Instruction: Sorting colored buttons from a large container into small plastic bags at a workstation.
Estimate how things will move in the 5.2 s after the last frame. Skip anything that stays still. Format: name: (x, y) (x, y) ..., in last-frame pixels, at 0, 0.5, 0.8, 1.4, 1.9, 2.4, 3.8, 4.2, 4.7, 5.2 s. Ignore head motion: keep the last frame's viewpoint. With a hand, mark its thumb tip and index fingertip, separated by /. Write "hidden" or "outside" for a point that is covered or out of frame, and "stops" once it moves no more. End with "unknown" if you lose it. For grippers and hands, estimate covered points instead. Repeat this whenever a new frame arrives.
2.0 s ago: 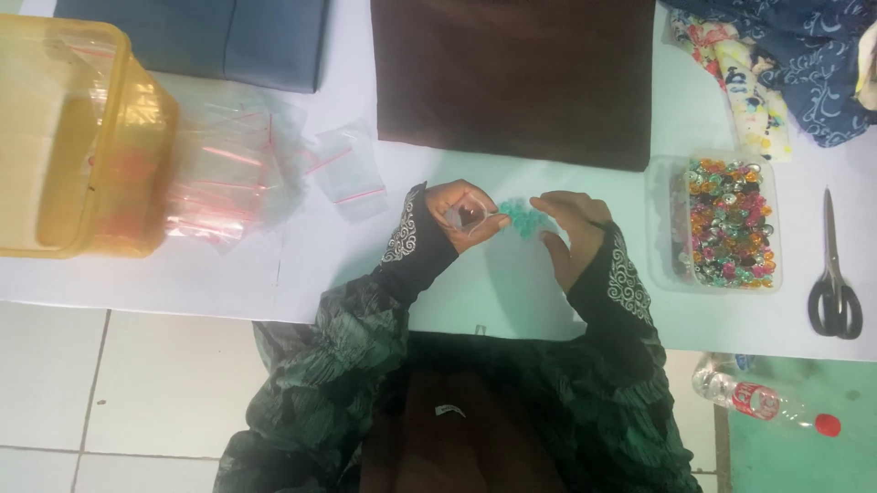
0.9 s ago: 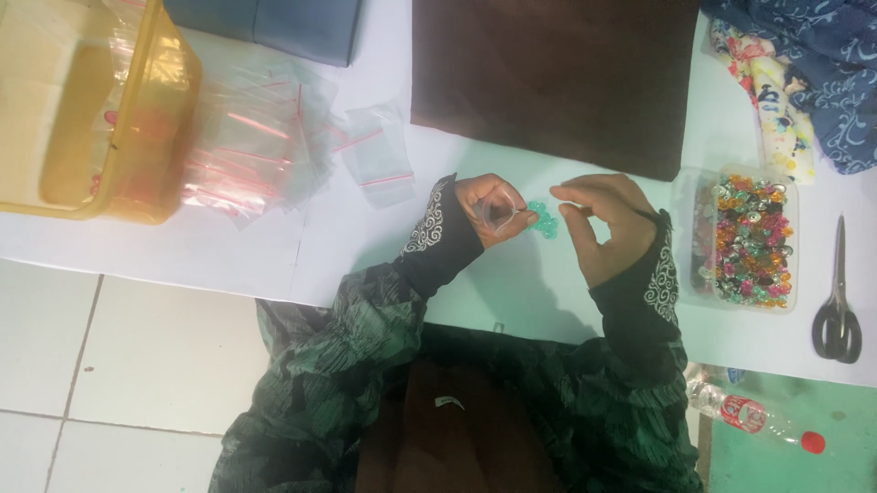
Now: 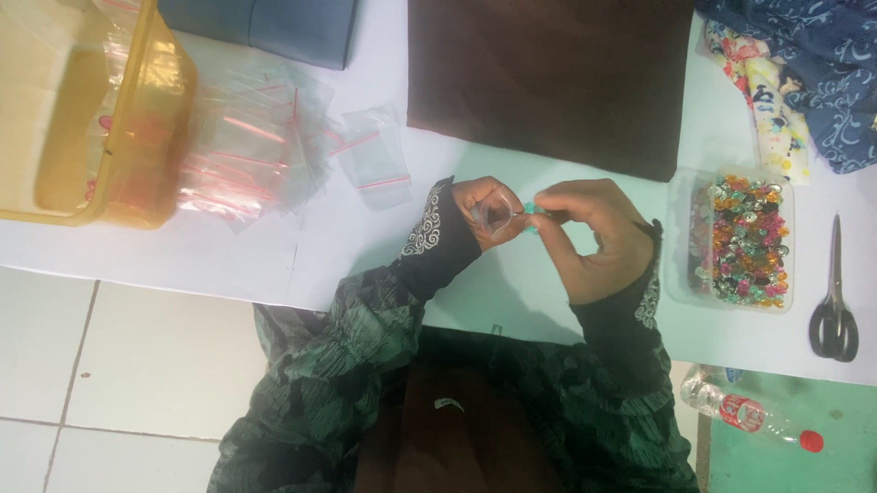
teal buttons: (530, 211) (535, 217) (534, 216) (532, 214) (531, 213) hidden (530, 239) hidden hidden hidden
left hand: (527, 229)/(528, 224) (529, 228)/(532, 224) (513, 236)/(519, 233) (498, 230)/(501, 229) (484, 178)/(484, 176) (521, 208)/(517, 202) (532, 225)/(527, 219) (509, 255)/(503, 249) (515, 258)/(516, 252) (525, 260)/(529, 249)
right hand: (534, 210)/(538, 201) (537, 233)/(532, 220) (545, 235)/(537, 227) (524, 213)/(512, 210) (539, 218)/(520, 202) (551, 213)/(539, 201) (550, 220)/(540, 214) (519, 216)/(492, 220) (510, 239)/(509, 239) (537, 217)/(524, 214)

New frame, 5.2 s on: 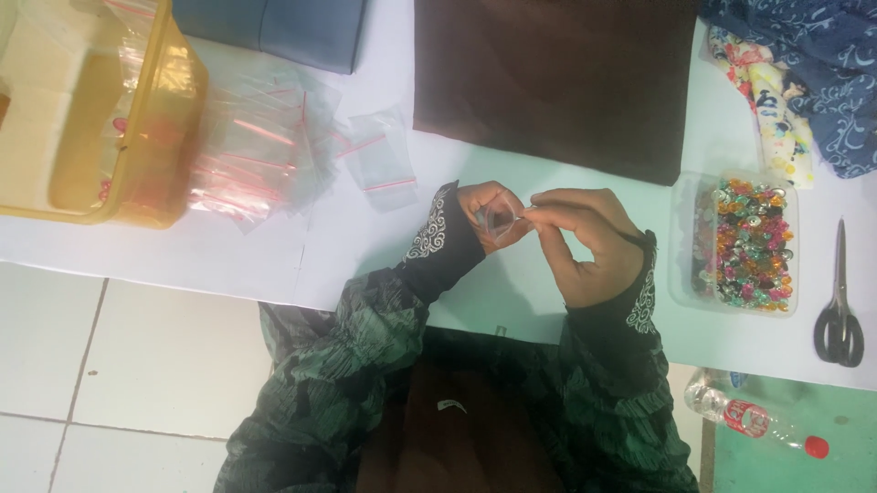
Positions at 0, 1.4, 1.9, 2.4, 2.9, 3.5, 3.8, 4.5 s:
small clear zip bag: (497, 218) (546, 155) (553, 158) (551, 152) (543, 158) (529, 155) (519, 156) (273, 197)
teal buttons: hidden (534, 178) (542, 183) (543, 174) (538, 180) (519, 172) (514, 181) (284, 206)
left hand: (526, 260)/(530, 249) (540, 208)/(544, 167) (554, 200)/(549, 192) (565, 180)/(546, 187) (541, 156)/(536, 144) (532, 136)/(532, 138) (525, 147)/(525, 139) (273, 151)/(290, 135)
right hand: (537, 215)/(524, 213) (562, 146)/(561, 149) (574, 135)/(570, 140) (569, 139)/(565, 143) (553, 148)/(551, 148) (548, 150)/(542, 152) (539, 160)/(541, 158) (332, 157)/(337, 149)

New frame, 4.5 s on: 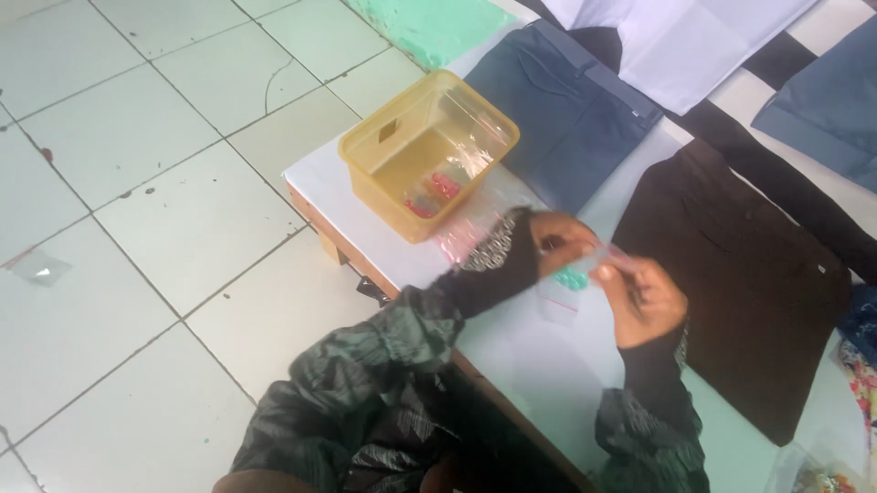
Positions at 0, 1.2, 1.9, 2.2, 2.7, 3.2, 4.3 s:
small clear zip bag: (575, 271) (479, 214) hidden hidden hidden hidden hidden
teal buttons: (571, 279) (477, 216) hidden hidden hidden hidden hidden
left hand: (588, 247)/(597, 243) (593, 312)/(619, 289) outside outside outside outside (731, 451)/(750, 460)
right hand: (599, 267)/(604, 265) (590, 375)/(589, 363) outside outside outside outside outside

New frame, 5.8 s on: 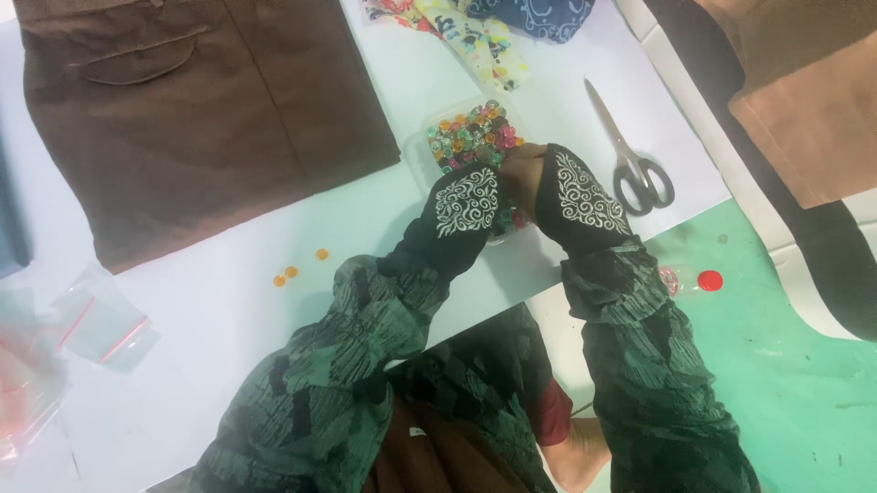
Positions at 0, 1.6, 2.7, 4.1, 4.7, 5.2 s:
left hand: (491, 200)/(497, 193) (497, 187)/(500, 189) (271, 278)/(270, 269) (272, 289)/(267, 252) (463, 179)/(461, 150) (463, 175)/(448, 154)
right hand: (513, 195)/(506, 193) (575, 158)/(557, 150) (351, 261)/(344, 261) (375, 252)/(359, 232) (503, 174)/(495, 164) (501, 177)/(493, 168)

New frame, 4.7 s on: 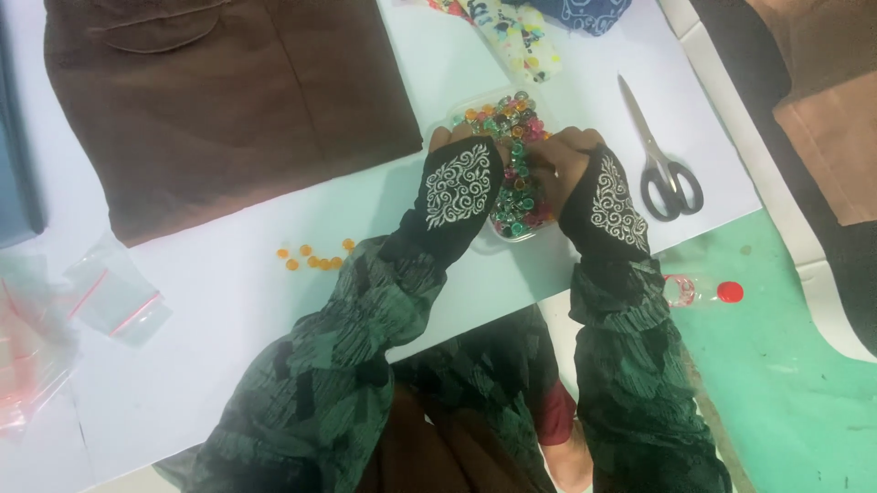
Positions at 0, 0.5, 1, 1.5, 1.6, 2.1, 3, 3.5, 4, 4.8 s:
orange buttons: (315, 257) (315, 257) (315, 257) (315, 257) (315, 257) (303, 272) (307, 263) stops
pink button: hidden hidden (320, 216) (299, 248) (295, 254) hidden hidden hidden hidden (339, 218)
left hand: (493, 168)/(494, 138) (496, 164)/(482, 141) (335, 223)/(327, 203) (299, 261)/(307, 242) (315, 278)/(315, 242) (279, 249)/(291, 221) (411, 246)/(421, 228) (531, 193)/(522, 205) (511, 203)/(509, 195) (339, 232)/(337, 224)
right hand: (535, 165)/(528, 154) (536, 168)/(529, 158) (419, 233)/(403, 224) (358, 249)/(345, 234) (358, 254)/(346, 234) (322, 249)/(313, 244) (548, 175)/(534, 170) (636, 207)/(610, 183) (558, 202)/(545, 196) (450, 228)/(446, 214)

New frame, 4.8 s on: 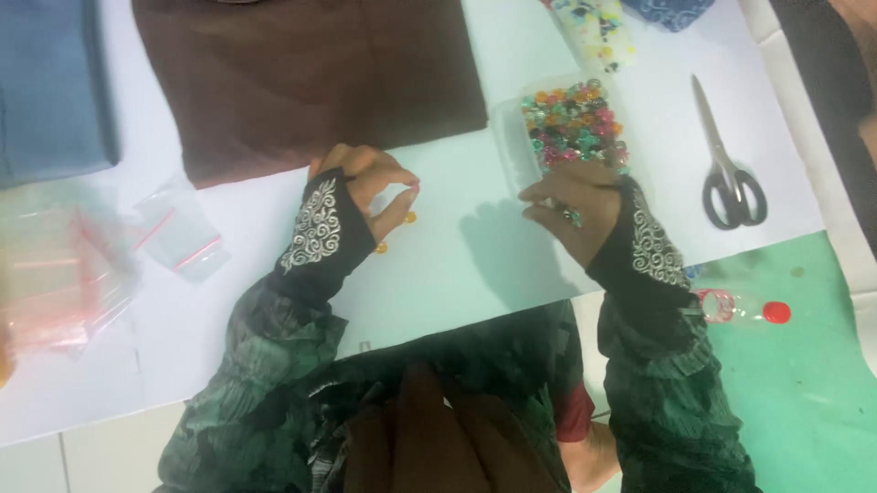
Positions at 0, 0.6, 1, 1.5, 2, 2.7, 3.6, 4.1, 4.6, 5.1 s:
orange buttons: (397, 230) (397, 230) (358, 229) (354, 232) (366, 229) stops
pink button: (415, 183) (354, 218) (352, 218) hidden hidden hidden hidden hidden hidden hidden
left hand: (414, 197)/(411, 190) (369, 250)/(366, 211) (372, 251)/(368, 216) (371, 257)/(352, 206) (371, 259)/(352, 204) (570, 245)/(583, 203) (556, 241)/(572, 209) (553, 238)/(569, 208) stops
right hand: (524, 207)/(521, 193) (416, 226)/(407, 204) (384, 224)/(373, 201) (363, 226)/(368, 221) (384, 208)/(391, 208) (608, 190)/(606, 174) (608, 170)/(604, 153) (597, 197)/(591, 189) (599, 180)/(591, 171) (618, 222)/(621, 214)

